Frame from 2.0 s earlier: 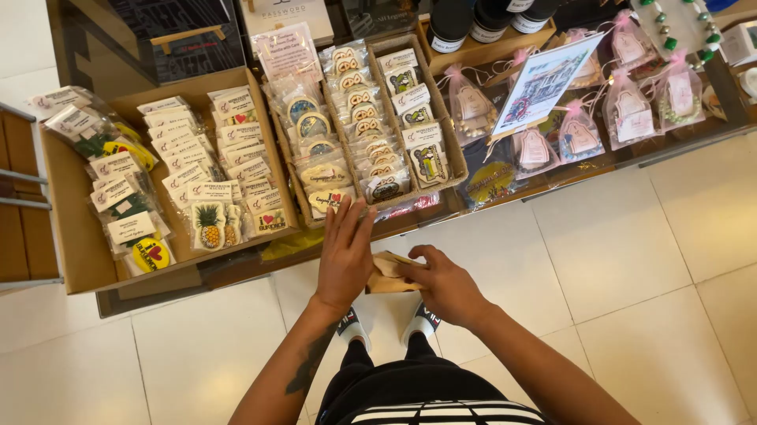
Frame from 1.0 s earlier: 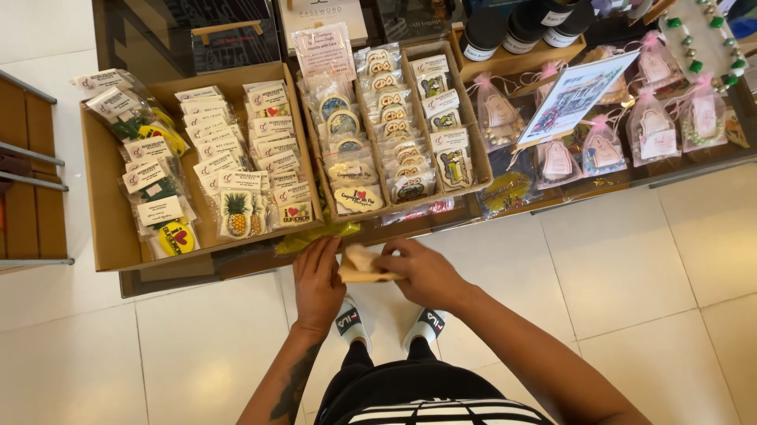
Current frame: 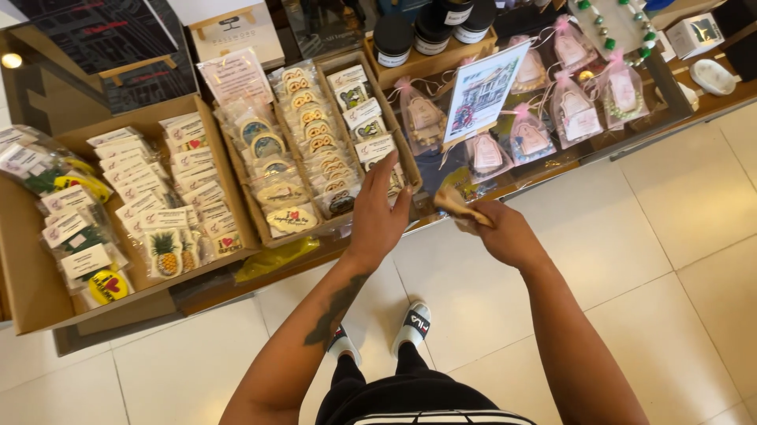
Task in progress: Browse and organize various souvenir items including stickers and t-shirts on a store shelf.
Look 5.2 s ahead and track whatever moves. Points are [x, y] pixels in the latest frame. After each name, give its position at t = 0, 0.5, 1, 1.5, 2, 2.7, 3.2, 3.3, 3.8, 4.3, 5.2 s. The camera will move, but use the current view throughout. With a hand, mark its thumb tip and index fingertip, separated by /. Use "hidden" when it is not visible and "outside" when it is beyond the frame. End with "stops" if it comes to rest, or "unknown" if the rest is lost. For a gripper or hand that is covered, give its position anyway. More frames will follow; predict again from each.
brown and tan patterned cloth: [459, 207] [531, 115] [509, 107] [517, 97] [483, 93] [290, 132] [174, 133] [163, 124] [42, 98] outside outside
house art print on a small wooden easel: [484, 93] [466, 93] [463, 98] [469, 87] [425, 76] [231, 111] [116, 120] [105, 115] outside outside outside
left hand: [408, 188]/[393, 151] [436, 141]/[426, 115] [435, 137]/[433, 123] [433, 128]/[432, 113] [380, 134]/[379, 114] [178, 194]/[178, 169] [60, 205]/[61, 179] [50, 198]/[51, 175] outside outside outside
right hand: [471, 217]/[471, 209] [514, 132]/[518, 126] [488, 129]/[489, 120] [492, 123]/[498, 106] [453, 123]/[454, 109] [273, 166]/[273, 151] [169, 173]/[166, 163] [156, 165]/[155, 153] [50, 142]/[44, 137] outside outside

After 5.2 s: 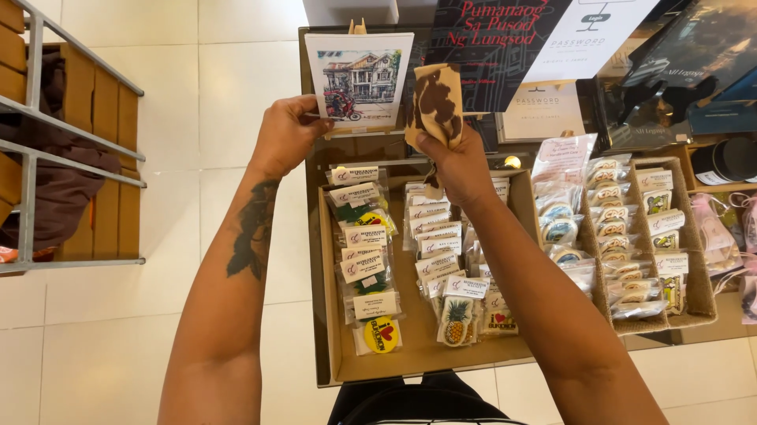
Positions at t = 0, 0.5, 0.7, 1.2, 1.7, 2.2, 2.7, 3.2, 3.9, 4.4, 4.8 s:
brown and tan patterned cloth: [435, 106] [441, 101] [441, 102] [431, 111] [428, 100] [435, 112] [478, 186] [593, 242] [552, 296] [575, 312] [707, 286]
house art print on a small wooden easel: [358, 83] [363, 78] [358, 80] [353, 74] [356, 58] [355, 52] stops
left hand: [332, 123]/[336, 107] [338, 112]/[339, 98] [333, 112]/[335, 100] [333, 112]/[335, 99] [329, 109]/[327, 87] [308, 114]/[303, 86] [407, 184]/[402, 151] [517, 298]/[519, 275] [530, 347]/[502, 344] [536, 363]/[512, 338] [636, 379]/[645, 357]
right hand: [421, 138]/[422, 124] [427, 131]/[428, 120] [428, 132]/[429, 120] [419, 141]/[419, 129] [414, 130]/[415, 120] [417, 145]/[420, 139] [473, 220]/[476, 182] [598, 277]/[593, 244] [566, 329]/[566, 298] [589, 348]/[588, 317] [702, 309]/[700, 287]

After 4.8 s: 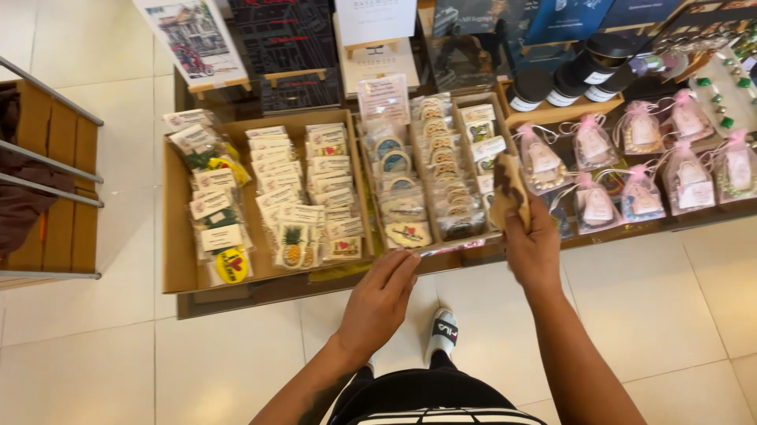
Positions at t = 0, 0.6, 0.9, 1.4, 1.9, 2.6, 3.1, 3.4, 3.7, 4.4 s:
brown and tan patterned cloth: [509, 191] [539, 178] [532, 176] [530, 176] [538, 179] [560, 222] [542, 246] [621, 204] [680, 161] [670, 154]
left hand: [414, 280]/[414, 256] [436, 244]/[436, 234] [434, 244]/[434, 233] [431, 243]/[430, 226] [434, 245]/[435, 232] [451, 236]/[452, 228] [497, 197]/[500, 182] [553, 193]/[562, 168] [605, 202]/[616, 177] [601, 167]/[597, 140]
right hand: [506, 213]/[507, 194] [547, 191]/[545, 173] [543, 192]/[541, 173] [540, 194]/[538, 174] [549, 190]/[544, 173] [575, 245]/[566, 223] [573, 256]/[552, 246] [626, 214]/[610, 206] [684, 173]/[674, 159] [690, 179]/[679, 156]

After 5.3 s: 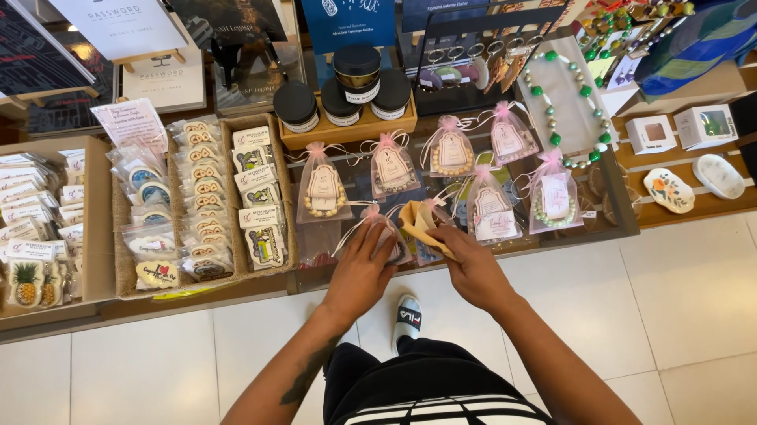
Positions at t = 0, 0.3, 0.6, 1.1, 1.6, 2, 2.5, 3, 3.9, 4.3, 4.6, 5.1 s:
brown and tan patterned cloth: [423, 227] [425, 227] [490, 200] [477, 197] [564, 175] [575, 184] [466, 219] [378, 241] [332, 354] [374, 346] [410, 317] [427, 305]
left hand: [393, 268]/[393, 236] [385, 270]/[391, 238] [395, 264]/[396, 228] [441, 263]/[456, 240] [442, 262]/[459, 233] [443, 258]/[456, 224] [380, 252]/[371, 222] [315, 233]/[354, 210] [307, 345]/[321, 334] [366, 341]/[379, 334] [387, 318]/[389, 312] [361, 285]/[346, 284]
right hand: [446, 253]/[432, 230] [447, 253]/[432, 231] [496, 225]/[491, 203] [502, 229]/[491, 200] [555, 210]/[562, 184] [572, 219]/[576, 192] [484, 251]/[480, 220] [418, 279]/[388, 252] [370, 393]/[330, 369] [386, 380]/[374, 356] [423, 334]/[413, 317] [433, 307]/[431, 290]

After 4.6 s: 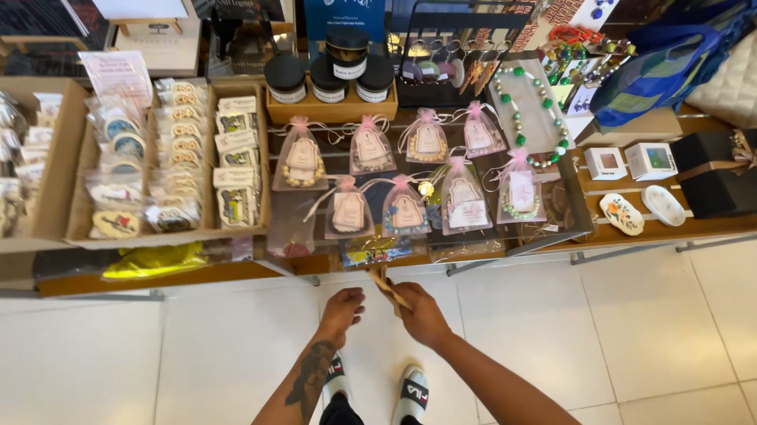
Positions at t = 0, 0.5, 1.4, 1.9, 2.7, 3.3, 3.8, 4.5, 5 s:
brown and tan patterned cloth: [387, 287] [403, 288] [386, 309] [399, 363] [464, 356] [450, 333] [446, 353] [449, 367] [447, 400]
blue t-shirt in a clear plastic bag: [373, 249] [373, 249] [378, 269] [381, 299] [368, 357] [363, 326] [361, 304] [369, 327] [389, 388]
left hand: [361, 297]/[364, 293] [336, 273]/[321, 272] [341, 286]/[341, 281] [356, 291]/[355, 284] [346, 372]/[353, 364] [314, 325]/[318, 315] [308, 312]/[310, 301] [273, 295]/[234, 262] outside/[366, 378]
right hand: [399, 305]/[391, 286] [410, 290]/[408, 274] [387, 284]/[378, 294] [396, 329]/[385, 345] [454, 323]/[445, 298] [450, 288]/[442, 283] [426, 322]/[413, 274] [432, 331]/[420, 314] [429, 365]/[409, 349]

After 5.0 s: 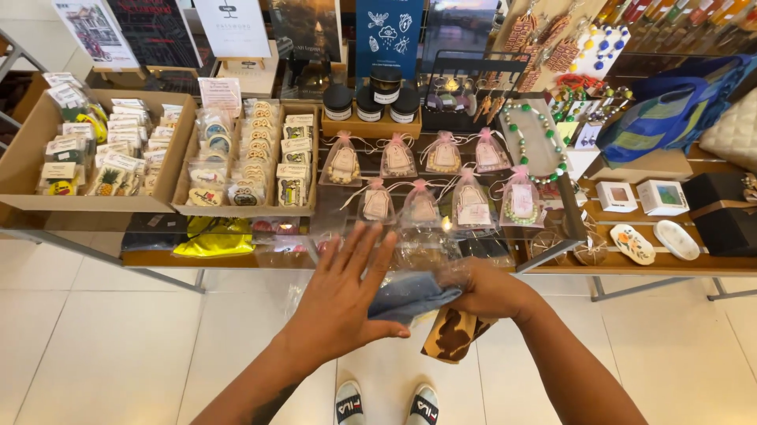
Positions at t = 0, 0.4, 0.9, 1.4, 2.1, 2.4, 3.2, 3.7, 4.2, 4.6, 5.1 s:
brown and tan patterned cloth: [454, 333] [453, 329] [433, 316] [459, 267] [446, 236] [431, 203] [384, 201] [415, 251] [421, 280] [403, 194] [440, 242]
blue t-shirt in a clear plastic bag: [405, 293] [408, 295] [385, 293] [380, 266] [359, 268] [361, 269] [363, 281] [331, 254] [321, 258] [356, 265] [361, 273]
left hand: [410, 332]/[388, 234] [381, 320]/[402, 274] [370, 307]/[376, 252] [343, 289]/[334, 231] [316, 256]/[327, 243] [320, 257]/[336, 247] [325, 260]/[342, 247] [296, 243]/[316, 233] [285, 253]/[300, 237] [319, 255]/[335, 242] [311, 265]/[335, 253]
right hand: [440, 303]/[423, 288] [437, 302]/[425, 288] [430, 288]/[415, 268] [446, 223]/[442, 211] [467, 216]/[453, 208] [431, 217]/[429, 203] [415, 231]/[397, 210] [435, 284]/[426, 255] [443, 312]/[428, 282] [415, 236]/[402, 210] [445, 263]/[438, 248]

